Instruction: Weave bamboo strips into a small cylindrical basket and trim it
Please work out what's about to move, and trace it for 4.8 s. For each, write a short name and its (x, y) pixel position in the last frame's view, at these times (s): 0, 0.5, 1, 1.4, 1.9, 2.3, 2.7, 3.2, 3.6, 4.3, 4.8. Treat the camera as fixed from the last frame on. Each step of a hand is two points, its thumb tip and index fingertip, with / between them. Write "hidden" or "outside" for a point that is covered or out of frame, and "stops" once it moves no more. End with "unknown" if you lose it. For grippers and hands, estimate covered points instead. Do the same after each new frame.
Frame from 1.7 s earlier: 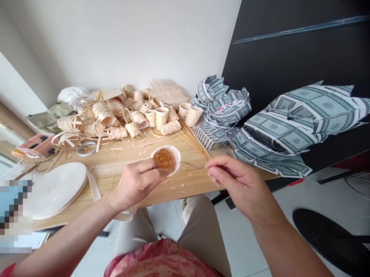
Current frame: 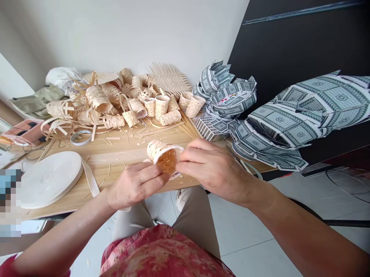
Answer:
small woven bamboo basket: (164, 157) (172, 180) (182, 186) (178, 185) (171, 166) (176, 167) (174, 150) (164, 147) (171, 153) stops
thin bamboo binding strip: hidden hidden hidden hidden hidden hidden (181, 160) (199, 167) (178, 163) hidden hidden
white ribbon strip: (95, 189) (116, 211) (119, 214) (117, 214) (116, 211) (102, 201) (110, 202) (106, 203) stops
left hand: (162, 179)/(168, 178) (177, 176)/(179, 181) (182, 179)/(186, 184) (177, 176)/(182, 180) (171, 168)/(175, 170) (178, 164)/(176, 167) (175, 161)/(180, 164) (160, 151)/(160, 152) (164, 152)/(162, 154) (167, 157)/(165, 159) (168, 158)/(165, 161)
right hand: (182, 162)/(181, 175) (183, 163)/(182, 173) (188, 169)/(189, 179) (183, 171)/(182, 177) (182, 151)/(179, 156) (178, 169)/(177, 175) (194, 161)/(187, 160) (219, 176)/(218, 183) (192, 164)/(183, 168) (182, 159)/(173, 166) (183, 160)/(174, 168)

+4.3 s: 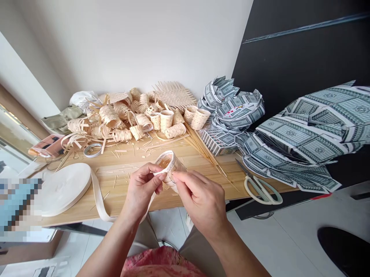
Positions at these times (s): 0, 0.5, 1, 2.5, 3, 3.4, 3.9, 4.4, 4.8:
small woven bamboo basket: (171, 169) (170, 170) (162, 164) (168, 174) (177, 198) (181, 200) (177, 179) (173, 175) (170, 175)
thin bamboo binding strip: hidden hidden (172, 180) hidden (179, 182) (199, 168) (203, 171) (180, 186) hidden
white ribbon strip: (105, 217) (106, 217) (108, 218) (100, 218) (122, 232) (127, 231) (126, 227) (99, 208) (100, 206)
left hand: (166, 173)/(164, 175) (166, 174)/(164, 176) (166, 178)/(170, 180) (167, 187)/(172, 189) (174, 189)/(173, 190) (178, 188)/(172, 190) (173, 188)/(180, 191) (164, 200)/(171, 199) (161, 198)/(169, 199)
right hand: (179, 176)/(171, 182) (180, 176)/(172, 184) (182, 177)/(176, 187) (179, 169)/(179, 178) (185, 164)/(184, 164) (213, 153)/(216, 153) (221, 155)/(224, 157) (196, 183)/(192, 198) (189, 182)/(191, 197)

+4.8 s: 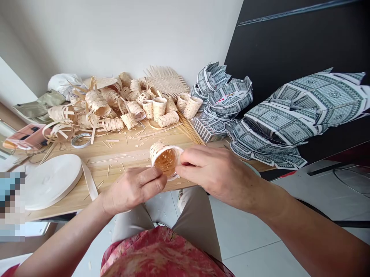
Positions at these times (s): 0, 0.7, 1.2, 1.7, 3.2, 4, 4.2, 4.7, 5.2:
small woven bamboo basket: (166, 159) (175, 180) (178, 185) (176, 185) (171, 157) (167, 154) (167, 153) (166, 152) (158, 149)
white ribbon strip: (94, 193) (118, 208) (119, 211) (117, 211) (102, 205) (99, 206) (99, 206) (100, 205) (102, 205)
left hand: (158, 181)/(165, 182) (171, 180)/(175, 186) (175, 180)/(179, 186) (175, 179)/(177, 182) (174, 163)/(170, 165) (161, 154)/(159, 155) (162, 155)/(160, 157) (162, 158)/(161, 159) (163, 163)/(168, 164)
right hand: (185, 163)/(186, 178) (180, 167)/(181, 177) (182, 171)/(184, 182) (179, 171)/(181, 178) (179, 169)/(169, 173) (178, 163)/(169, 166) (174, 159)/(166, 162) (176, 159)/(168, 164) (177, 161)/(172, 171)

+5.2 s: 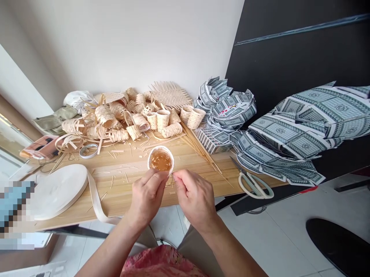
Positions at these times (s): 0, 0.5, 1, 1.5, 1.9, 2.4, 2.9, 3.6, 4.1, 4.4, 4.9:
small woven bamboo basket: (161, 162) (159, 161) (162, 165) (162, 164) (163, 167) (166, 170) (169, 180) (173, 197) (176, 200) (179, 199) (179, 200)
thin bamboo binding strip: hidden (170, 176) (171, 177) (172, 178) (175, 178) (178, 179) (182, 179) (193, 170) hidden hidden hidden
white ribbon strip: (105, 219) (104, 219) (104, 219) (103, 219) (100, 218) (97, 212) (98, 213) (122, 228) (124, 228) (124, 229) (120, 226)
left hand: (165, 176)/(170, 178) (159, 176)/(167, 175) (164, 182)/(171, 178) (159, 181)/(169, 176) (166, 188)/(172, 184) (167, 190)/(170, 191) (166, 194)/(168, 201) (173, 189)/(173, 190) (178, 183)/(171, 178) (167, 184)/(163, 175) (164, 182)/(160, 176)
right hand: (179, 176)/(174, 185) (179, 177)/(169, 175) (175, 177)/(172, 186) (176, 177)/(171, 180) (175, 173)/(173, 181) (177, 176)/(176, 183) (187, 170)/(188, 177) (204, 153)/(208, 152) (176, 184)/(177, 187) (180, 184)/(185, 192) (180, 184)/(186, 191)

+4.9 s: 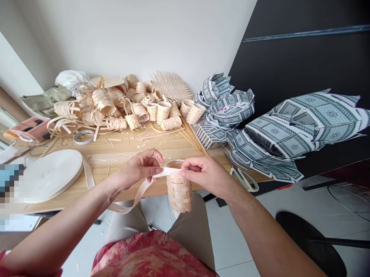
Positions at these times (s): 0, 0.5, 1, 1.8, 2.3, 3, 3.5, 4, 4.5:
small woven bamboo basket: (179, 187) (175, 190) (173, 184) (169, 184) (167, 177) (169, 174) (172, 179) (174, 152) (168, 156)
thin bamboo binding strip: hidden hidden hidden hidden hidden (188, 155) (201, 160) (197, 166) (182, 173)
white ribbon strip: (120, 209) (120, 211) (120, 209) (117, 209) (118, 207) (122, 206) (126, 207) (103, 177) (98, 180)
left hand: (165, 170)/(161, 164) (168, 163)/(168, 166) (172, 163)/(169, 164) (167, 162)/(169, 164) (168, 161)/(175, 162) (177, 159)/(168, 163) (178, 160)/(174, 163) (173, 172)/(178, 172) (168, 178)/(170, 178)
right hand: (180, 172)/(185, 180) (180, 171)/(185, 177) (179, 169)/(185, 177) (177, 163)/(182, 169) (175, 166)/(171, 167) (197, 156)/(188, 151) (218, 154)/(216, 156) (222, 160)/(203, 169) (198, 163)/(194, 176)

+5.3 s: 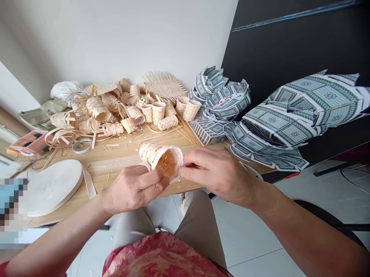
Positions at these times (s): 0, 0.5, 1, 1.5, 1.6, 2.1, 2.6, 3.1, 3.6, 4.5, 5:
small woven bamboo basket: (162, 159) (171, 187) (173, 191) (170, 186) (171, 186) (162, 168) (168, 160) (165, 154) (157, 155) (164, 164) (166, 165)
white ribbon strip: (92, 192) (117, 217) (115, 218) (116, 216) (115, 217) (116, 217) (98, 211) (108, 212) (101, 212) stops
left hand: (160, 183)/(167, 180) (172, 183)/(176, 187) (171, 185)/(176, 192) (170, 180)/(173, 186) (170, 179)/(173, 186) (163, 164)/(163, 169) (167, 163)/(170, 169) (165, 162)/(170, 164) (154, 158)/(156, 161) (155, 161)/(155, 161) (159, 162)/(160, 162)
right hand: (188, 165)/(187, 177) (180, 170)/(182, 181) (178, 177)/(182, 185) (174, 175)/(176, 183) (175, 173)/(178, 182) (167, 163)/(167, 167) (175, 173)/(166, 184) (187, 162)/(182, 163) (191, 179)/(187, 178) (177, 166)/(163, 163) (176, 166)/(166, 166)

